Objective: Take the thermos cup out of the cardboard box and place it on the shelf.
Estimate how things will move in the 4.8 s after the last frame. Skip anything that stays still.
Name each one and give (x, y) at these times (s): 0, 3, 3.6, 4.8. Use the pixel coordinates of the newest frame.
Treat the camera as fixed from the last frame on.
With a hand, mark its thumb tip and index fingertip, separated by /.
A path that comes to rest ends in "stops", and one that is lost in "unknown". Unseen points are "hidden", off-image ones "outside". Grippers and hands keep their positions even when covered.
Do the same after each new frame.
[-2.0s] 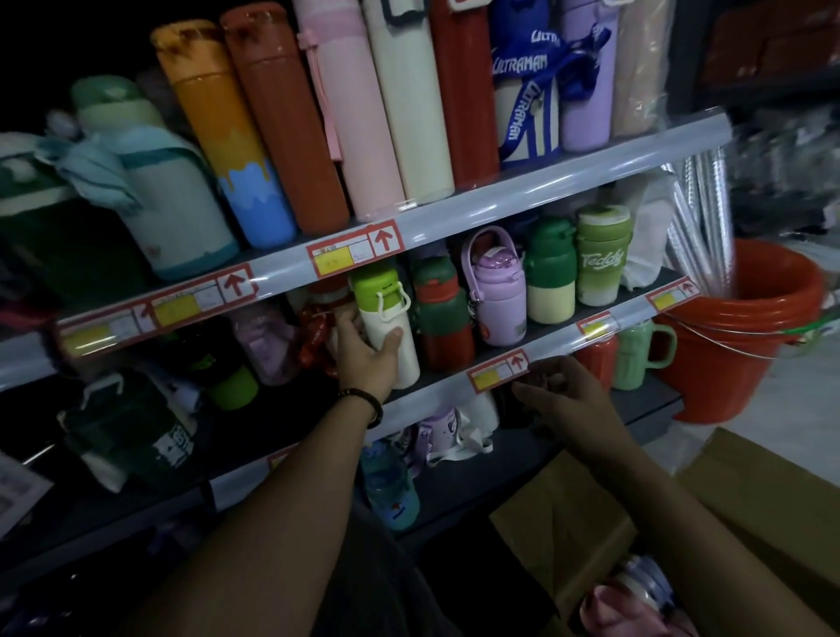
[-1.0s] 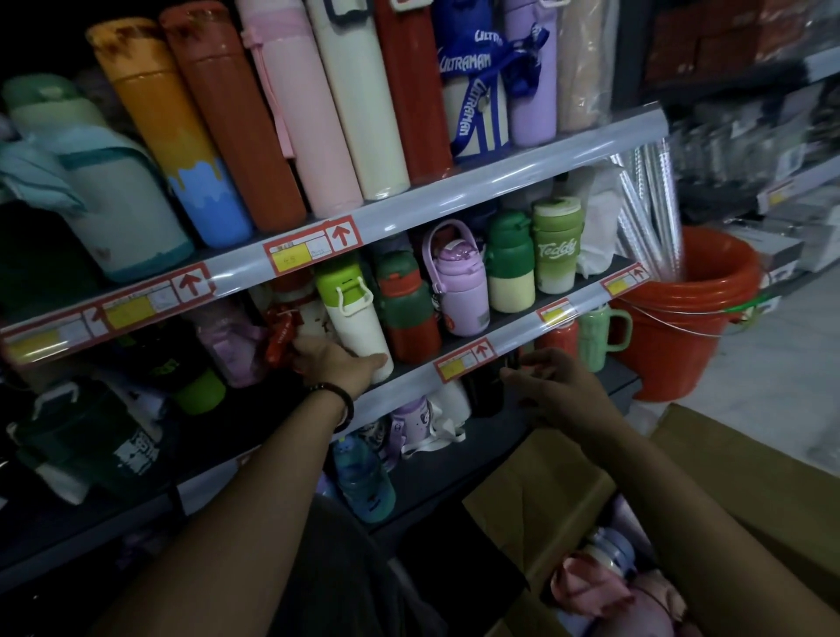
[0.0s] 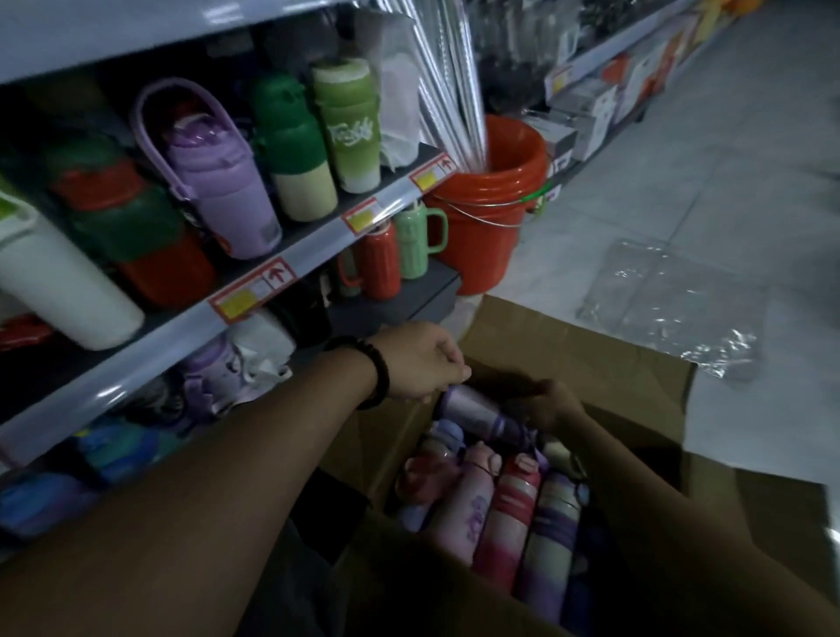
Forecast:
purple thermos with purple strap: (483, 416) (234, 189) outside outside
left hand: (471, 366)/(462, 371) (295, 228)/(281, 175) outside outside
right hand: (508, 409)/(515, 414) (308, 188)/(346, 162) (41, 472)/(64, 338) outside

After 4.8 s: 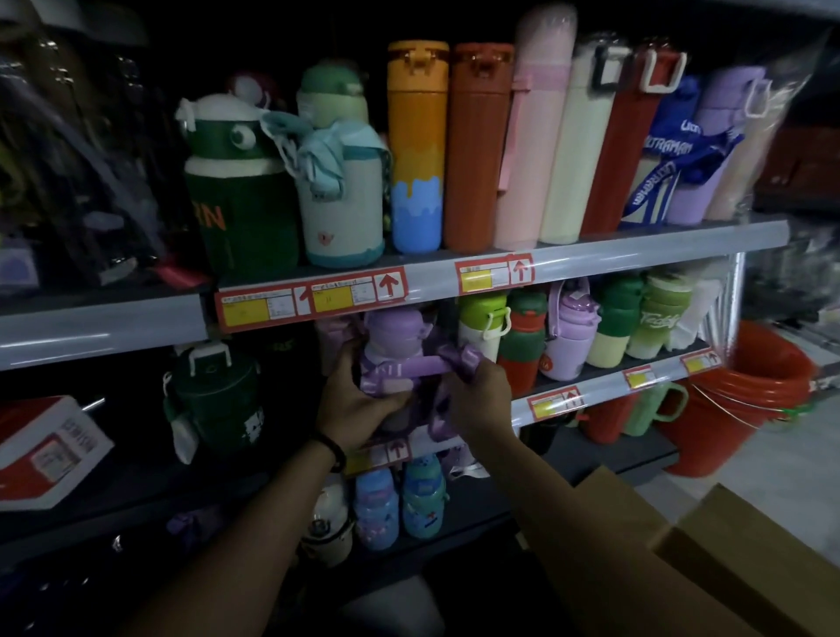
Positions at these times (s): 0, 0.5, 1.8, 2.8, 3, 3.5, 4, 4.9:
left hand: (413, 392)/(376, 339) (394, 392)/(368, 336) (425, 390)/(378, 352) (419, 419)/(364, 399) (475, 423)/(464, 403) (696, 460)/(695, 457) (787, 587)/(773, 556) outside/(818, 612)
right hand: (443, 375)/(441, 369) (421, 367)/(443, 361) (447, 410)/(442, 401) (461, 429)/(454, 432) (511, 437)/(497, 438) (699, 471)/(701, 491) outside outside

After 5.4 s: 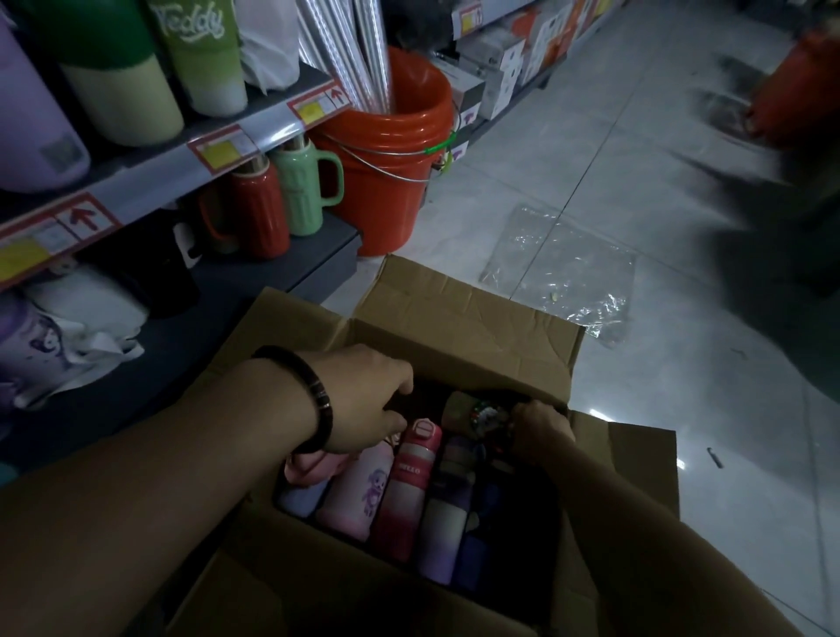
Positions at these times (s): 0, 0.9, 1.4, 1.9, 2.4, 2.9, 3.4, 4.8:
red and cream thermos: (483, 418) (435, 377) (138, 299) hidden hidden hidden outside outside
left hand: (413, 414)/(415, 382) (383, 397)/(360, 332) unknown
right hand: (507, 430)/(517, 420) (423, 303)/(453, 312) (91, 156)/(198, 208) unknown

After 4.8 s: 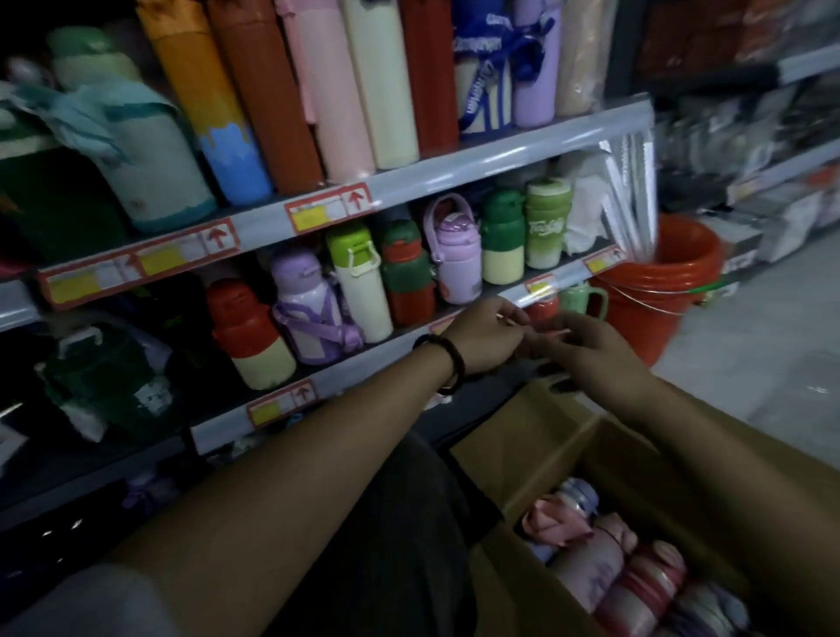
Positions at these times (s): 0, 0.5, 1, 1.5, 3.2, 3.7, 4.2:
dark blue thermos with red knob: outside outside outside outside (525, 320) (352, 342) (213, 359)
left hand: (526, 330)/(527, 326) (627, 420)/(622, 424) (631, 449)/(625, 446) (625, 458)/(621, 450) (540, 362)/(512, 307) unknown
right hand: (524, 334)/(528, 337) (695, 470)/(706, 485) outside outside (515, 291)/(541, 299) unknown

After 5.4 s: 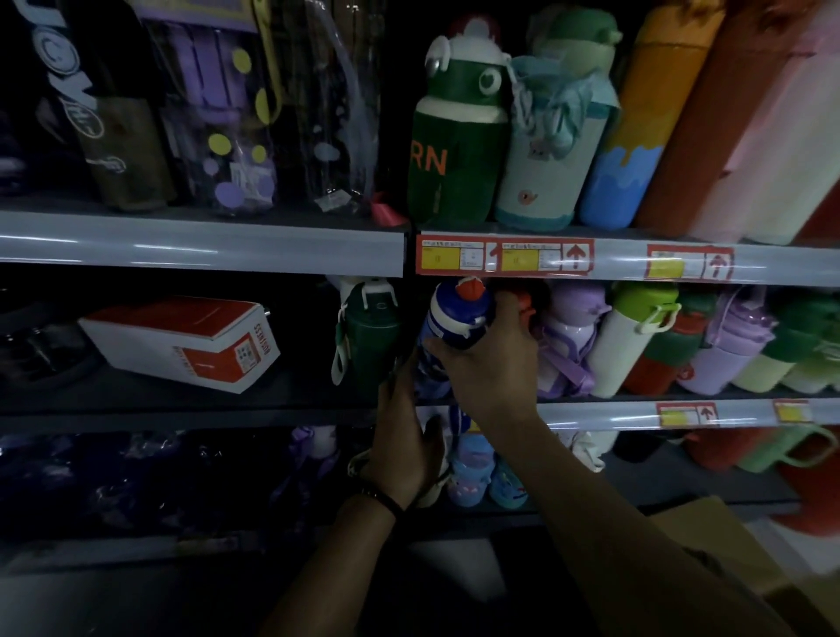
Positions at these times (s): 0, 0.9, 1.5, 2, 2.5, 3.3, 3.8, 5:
left hand: (431, 410)/(421, 348) (462, 380)/(429, 337) (479, 389)/(423, 339) (513, 438)/(510, 400) (835, 476)/(826, 442) outside outside outside
right hand: (426, 343)/(479, 301) (434, 341)/(463, 331) (439, 348)/(462, 340) (543, 364)/(545, 370) outside outside outside outside

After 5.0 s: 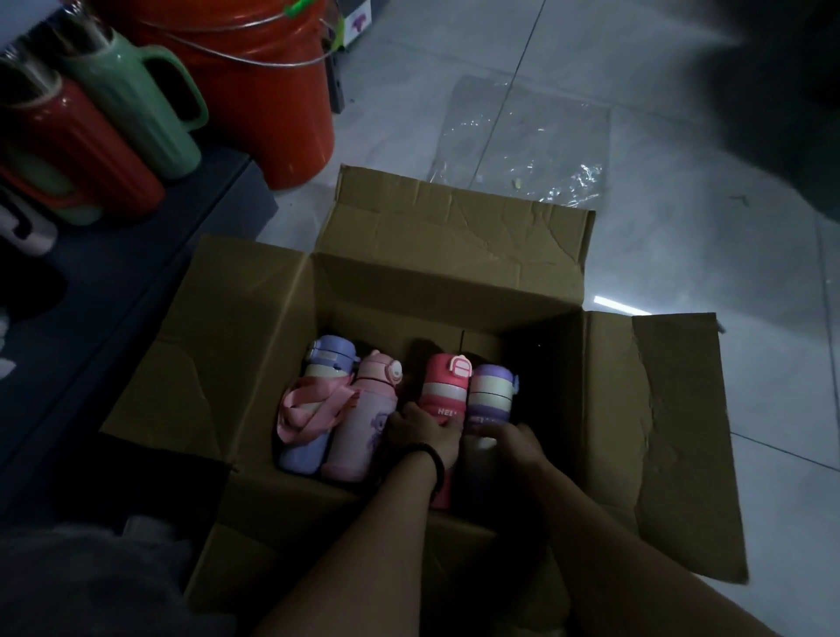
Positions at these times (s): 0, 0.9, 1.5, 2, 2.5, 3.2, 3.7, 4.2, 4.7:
pink and white gradient thermos: (444, 418) (262, 342) outside outside outside outside outside outside outside
purple and white gradient thermos: (486, 427) (345, 331) (104, 297) (42, 289) outside outside (0, 211) (13, 206) outside
left hand: (458, 414)/(416, 410) (286, 273)/(304, 282) (91, 270)/(116, 255) (21, 291)/(39, 274) outside (40, 242)/outside (80, 269)/outside (85, 275)/outside (65, 308)/(73, 322)
right hand: (473, 434)/(475, 433) (318, 278)/(333, 270) (98, 246)/(143, 225) (55, 267)/(88, 245) (29, 256)/(50, 184) (0, 239)/(22, 169) outside/(26, 181) outside/(30, 171) (18, 219)/(47, 203)

